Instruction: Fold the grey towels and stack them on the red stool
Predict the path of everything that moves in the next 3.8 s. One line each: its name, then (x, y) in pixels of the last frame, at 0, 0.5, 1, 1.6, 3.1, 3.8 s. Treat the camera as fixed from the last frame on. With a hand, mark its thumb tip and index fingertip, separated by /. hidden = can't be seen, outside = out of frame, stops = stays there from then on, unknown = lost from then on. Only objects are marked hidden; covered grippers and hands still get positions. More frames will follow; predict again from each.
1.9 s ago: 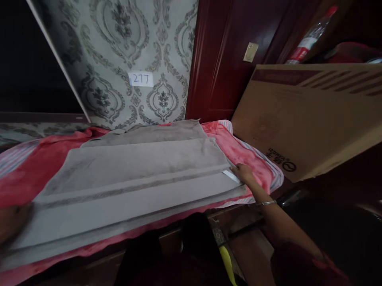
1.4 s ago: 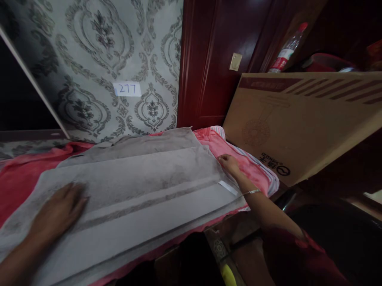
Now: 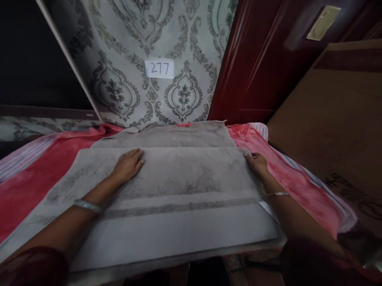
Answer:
light grey striped towel: (170, 189) (164, 188) (171, 187) (171, 184) (174, 180) (177, 188)
left hand: (143, 161)/(143, 153) (157, 152)/(158, 151) (165, 147)/(165, 149) (164, 150)/(163, 148) (153, 150)/(151, 149) (51, 212)/(60, 196)
right hand: (244, 154)/(248, 155) (220, 153)/(217, 150) (187, 147)/(187, 149) (187, 149)/(186, 149) (184, 146)/(187, 147) (196, 228)/(186, 206)

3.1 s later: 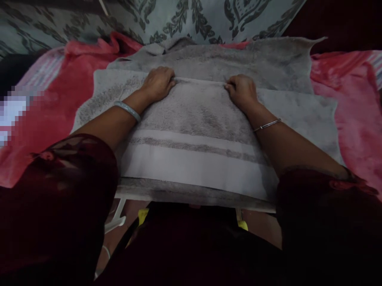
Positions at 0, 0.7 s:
light grey striped towel: (200, 127) (212, 137)
left hand: (180, 81)/(176, 81) (79, 137)/(83, 122)
right hand: (225, 81)/(226, 84) (226, 179)/(218, 157)

